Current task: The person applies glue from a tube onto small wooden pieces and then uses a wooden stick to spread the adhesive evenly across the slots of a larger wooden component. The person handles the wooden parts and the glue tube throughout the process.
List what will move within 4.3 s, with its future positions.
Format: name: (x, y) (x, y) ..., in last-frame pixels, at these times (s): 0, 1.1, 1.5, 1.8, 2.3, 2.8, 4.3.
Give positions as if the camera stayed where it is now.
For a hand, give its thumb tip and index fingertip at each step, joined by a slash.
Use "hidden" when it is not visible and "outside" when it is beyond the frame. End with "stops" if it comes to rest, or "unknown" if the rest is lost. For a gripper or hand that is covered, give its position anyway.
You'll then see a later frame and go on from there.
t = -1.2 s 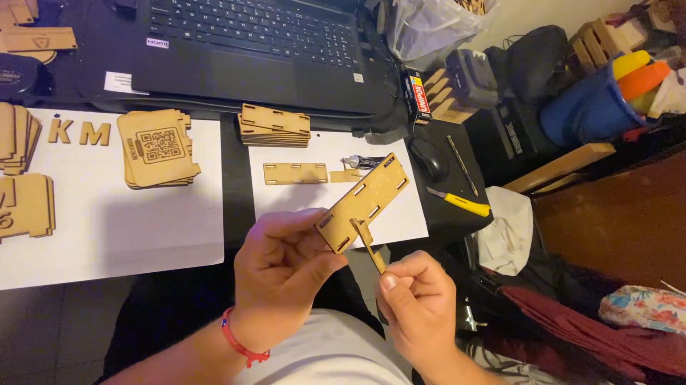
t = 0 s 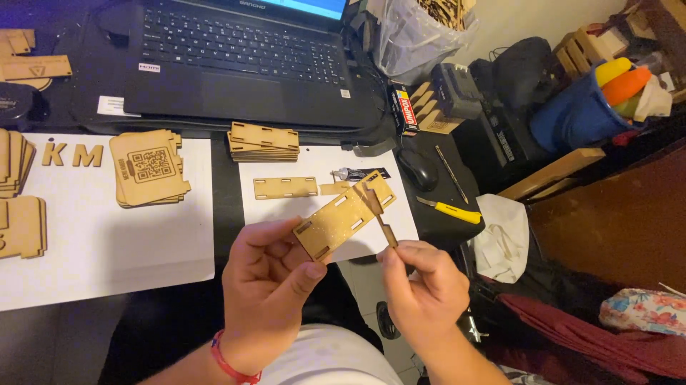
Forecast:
slotted wooden plate: (344, 215) (331, 204) (328, 204) (325, 205) (323, 206) stops
notched wooden stick: (383, 221) (400, 227) (380, 206) (376, 211) (372, 217) (395, 218) (365, 242)
left hand: (320, 269)/(296, 227) (312, 251)/(284, 216) (309, 251)/(281, 216) (306, 251)/(280, 216) (300, 250)/(278, 215) (296, 249)/(274, 214) (306, 261)/(273, 228)
right hand: (392, 251)/(400, 256) (411, 260)/(414, 265) (402, 235)/(404, 234) (395, 243)/(397, 241) (392, 251)/(395, 250) (414, 251)/(423, 255) (382, 274)/(386, 278)

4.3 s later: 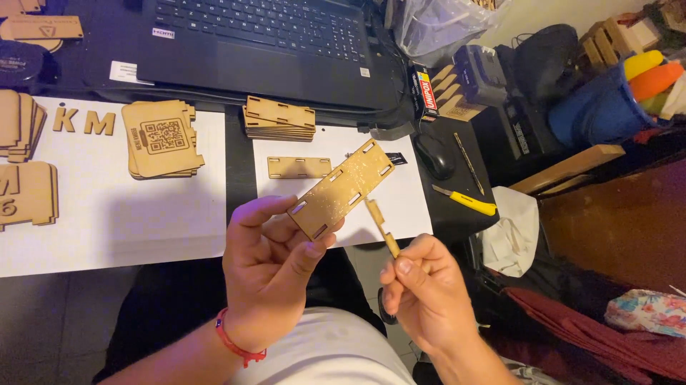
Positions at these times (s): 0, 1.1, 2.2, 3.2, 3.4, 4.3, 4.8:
slotted wooden plate: (341, 189) (331, 187) (322, 199) (314, 195) (314, 195) (314, 195) hidden
notched wooden stick: (384, 229) (489, 146) (391, 183) (374, 181) (362, 166) (376, 172) (376, 172)
slotted wooden plate: (299, 168) (299, 168) (299, 168) (299, 168) (301, 169) (329, 221) (316, 207)
left hand: (324, 245)/(292, 209) (287, 220)/(276, 189) (299, 220)/(301, 195) (272, 158)/(272, 164) (278, 157)/(275, 157) (303, 222)/(301, 214) (295, 204)/(298, 195)
right hand: (400, 263)/(404, 267) (500, 174)/(510, 176) (409, 196)/(407, 190) (388, 190)/(391, 175) (364, 173)/(361, 159) (355, 221)/(351, 209) (343, 208)/(341, 203)

